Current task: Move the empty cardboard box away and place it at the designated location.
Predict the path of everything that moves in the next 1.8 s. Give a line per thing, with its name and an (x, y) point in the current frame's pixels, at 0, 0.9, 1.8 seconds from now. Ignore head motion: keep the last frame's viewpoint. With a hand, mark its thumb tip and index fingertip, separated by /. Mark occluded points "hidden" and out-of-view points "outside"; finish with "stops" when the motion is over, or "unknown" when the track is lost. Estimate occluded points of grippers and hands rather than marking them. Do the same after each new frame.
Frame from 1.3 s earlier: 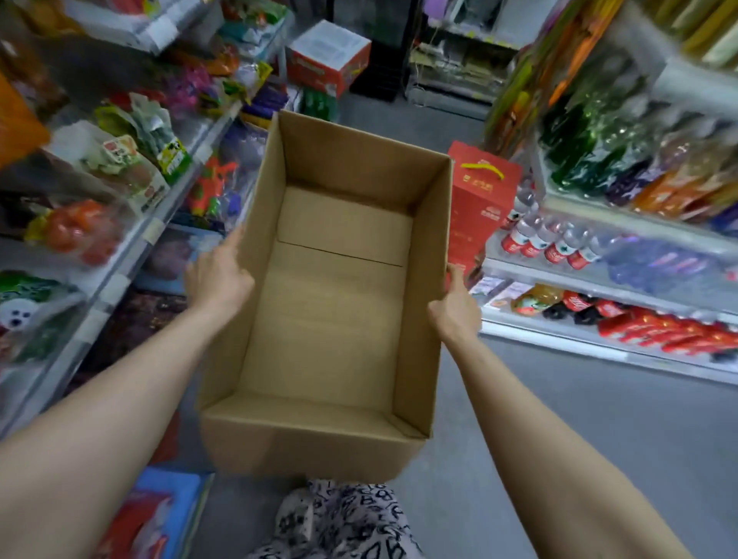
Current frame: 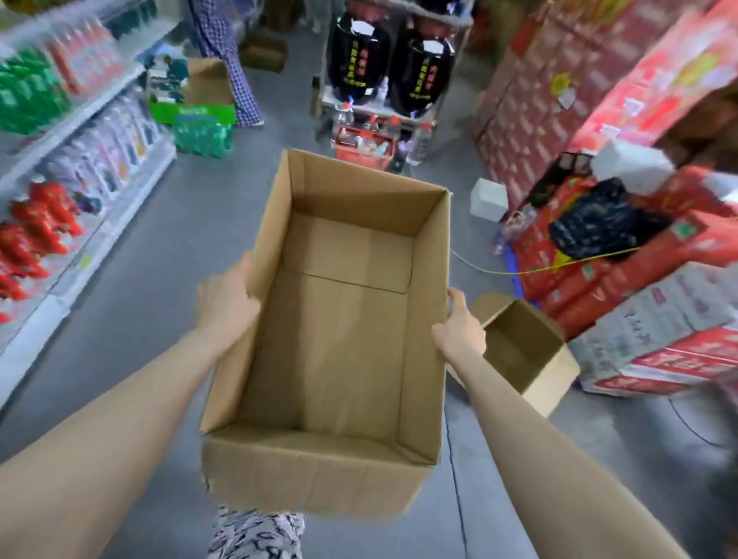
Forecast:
large empty brown cardboard box: (334, 332) (568, 275) (586, 280)
left hand: (244, 305)/(250, 259) (538, 228)/(558, 216) (589, 253)/(612, 263)
right hand: (441, 326)/(446, 290) (647, 323)/(666, 314) (607, 321)/(630, 337)

